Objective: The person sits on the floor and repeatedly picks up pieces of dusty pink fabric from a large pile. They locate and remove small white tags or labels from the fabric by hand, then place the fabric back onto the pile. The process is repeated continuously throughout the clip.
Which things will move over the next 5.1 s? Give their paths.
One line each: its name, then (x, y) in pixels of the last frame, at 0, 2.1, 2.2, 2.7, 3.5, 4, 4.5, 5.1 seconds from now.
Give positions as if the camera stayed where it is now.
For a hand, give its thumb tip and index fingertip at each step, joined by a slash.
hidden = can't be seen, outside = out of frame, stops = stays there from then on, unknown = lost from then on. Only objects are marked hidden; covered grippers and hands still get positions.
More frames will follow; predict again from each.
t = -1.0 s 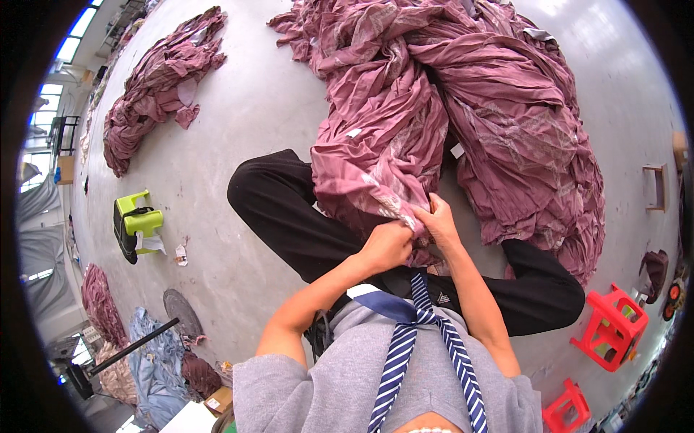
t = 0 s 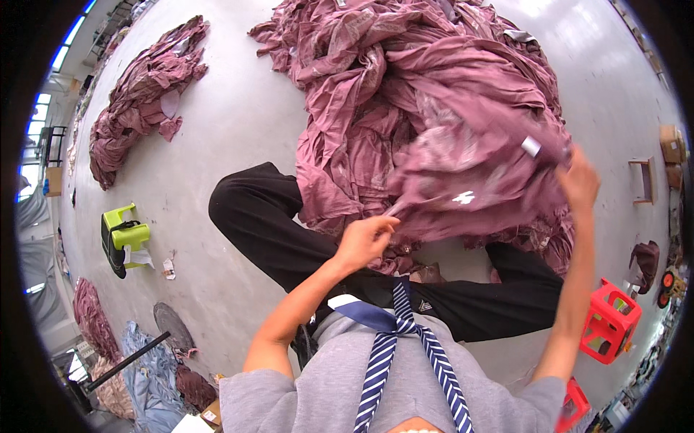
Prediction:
dusty pink patterned fabric piece: (477, 173) (498, 140) (493, 139) (487, 150) stops
dusty pink patterned fabric piece: (358, 157) (397, 152) (391, 152) (380, 149) (411, 179) (396, 195) (375, 162) (382, 149)
small thread snips with yellow handle: hidden hidden hidden hidden hidden hidden (446, 170) (431, 150)
left hand: (390, 234)/(396, 220) (363, 172)/(356, 170) (357, 173)/(351, 171) (340, 163)/(336, 163) (363, 180)/(370, 172) (335, 155)/(341, 153) (312, 142)/(303, 141) (381, 148)/(375, 138)
right hand: (560, 166)/(570, 154) (489, 186)/(494, 180) (483, 190)/(490, 180) (402, 166)/(410, 163) (406, 199)/(388, 196) (417, 211)/(406, 207) (434, 158)/(428, 163) (423, 135)/(421, 139)

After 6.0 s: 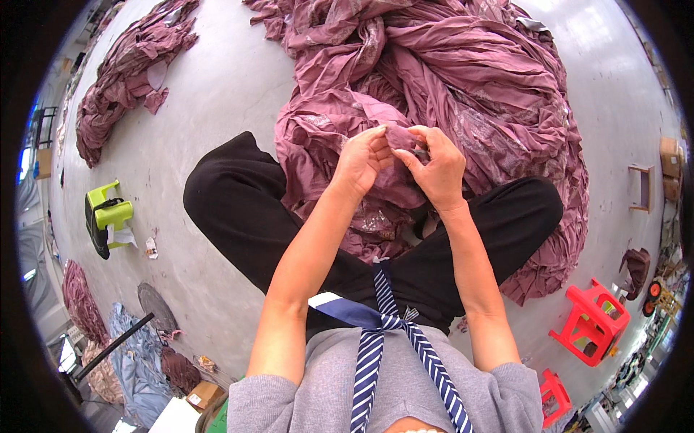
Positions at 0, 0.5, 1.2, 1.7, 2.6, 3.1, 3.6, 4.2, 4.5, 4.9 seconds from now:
dusty pink patterned fabric piece: (380, 141) (386, 143) (384, 143) (376, 143) (399, 143) (403, 143) (391, 152) (369, 144) (393, 138) (406, 140)
small thread snips with yellow handle: (421, 155) (459, 149) (433, 173) (464, 165) (512, 138) (520, 143) (502, 139) (474, 134) (458, 131) (450, 137)
left hand: (380, 126)/(388, 127) (391, 139)/(400, 139) (392, 145)/(400, 142) (404, 154)/(411, 152) (349, 165)/(344, 156) (342, 167)/(325, 166) (345, 162)/(339, 159) (320, 181)/(317, 172) (317, 163)/(321, 158) (372, 171)/(372, 160)
right hand: (403, 147)/(415, 133) (438, 140)/(433, 144) (425, 177)/(441, 170) (459, 163)/(464, 160) (499, 133)/(498, 137) (523, 115)/(524, 119) (436, 141)/(439, 134) (402, 126)/(401, 123) (447, 132)/(444, 127) (441, 138)/(439, 134)

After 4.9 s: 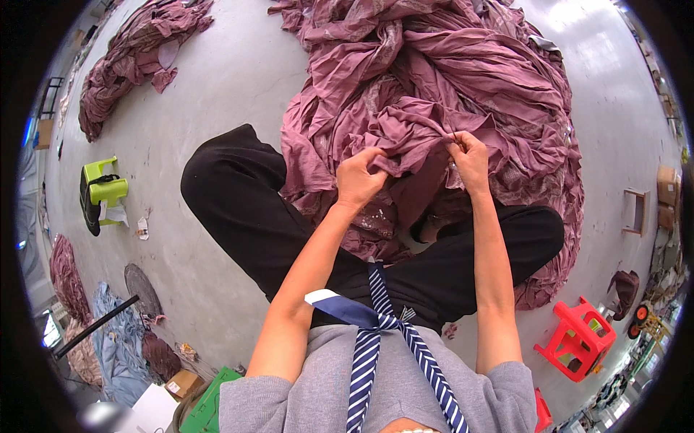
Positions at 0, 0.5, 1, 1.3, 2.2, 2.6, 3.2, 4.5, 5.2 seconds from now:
dusty pink patterned fabric piece: (414, 141) (419, 146) (415, 138) (415, 137) (399, 151) (407, 161) (401, 150) (470, 180) (465, 184)
dusty pink patterned fabric piece: hidden hidden hidden hidden hidden hidden hidden (363, 136) (374, 118)
small thread snips with yellow handle: (457, 142) (460, 146) (430, 160) (421, 161) (419, 156) (453, 155) (439, 148) hidden hidden
left hand: (379, 168)/(379, 157) (379, 180)/(375, 166) (374, 170)/(368, 153) (375, 170)/(368, 155) (346, 169)/(337, 157) (333, 149)/(325, 140) (343, 152)/(330, 141) (403, 196)/(404, 183) (332, 150)/(332, 131)
right hand: (448, 142)/(446, 139) (449, 145)/(449, 140) (425, 162)/(436, 151) (416, 165)/(426, 153) (412, 163)/(415, 148) (449, 157)/(449, 150) (444, 152)/(445, 144) (547, 179)/(545, 167) (458, 179)/(459, 167)

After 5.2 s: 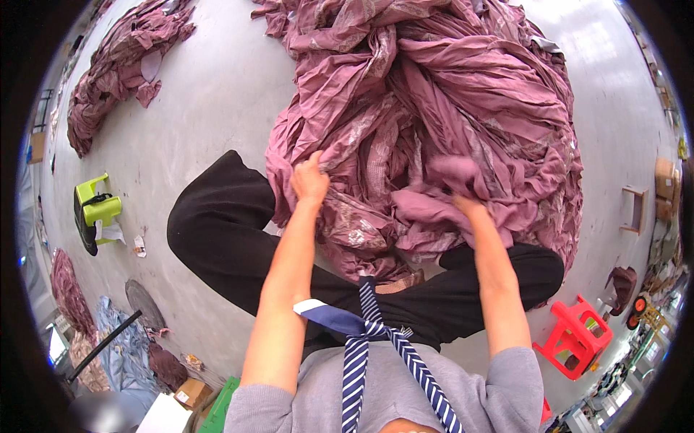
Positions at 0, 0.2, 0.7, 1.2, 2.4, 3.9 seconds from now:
dusty pink patterned fabric piece: (450, 200) (447, 202) (475, 209) stops
dusty pink patterned fabric piece: (352, 141) (333, 158) (363, 167) (411, 195) (363, 207) (343, 215)
small thread snips with yellow handle: hidden hidden (420, 194) hidden hidden (382, 237)
left hand: (312, 178)/(311, 158) (300, 183)/(297, 169) (355, 221)/(360, 213) (367, 183)/(352, 167) (310, 204)/(323, 198) (341, 249)/(319, 200)
right hand: (442, 190)/(443, 178) (449, 193)/(450, 185) (407, 199)/(405, 199) (437, 212)/(421, 207) (386, 191)/(383, 164) (377, 239)/(385, 227)

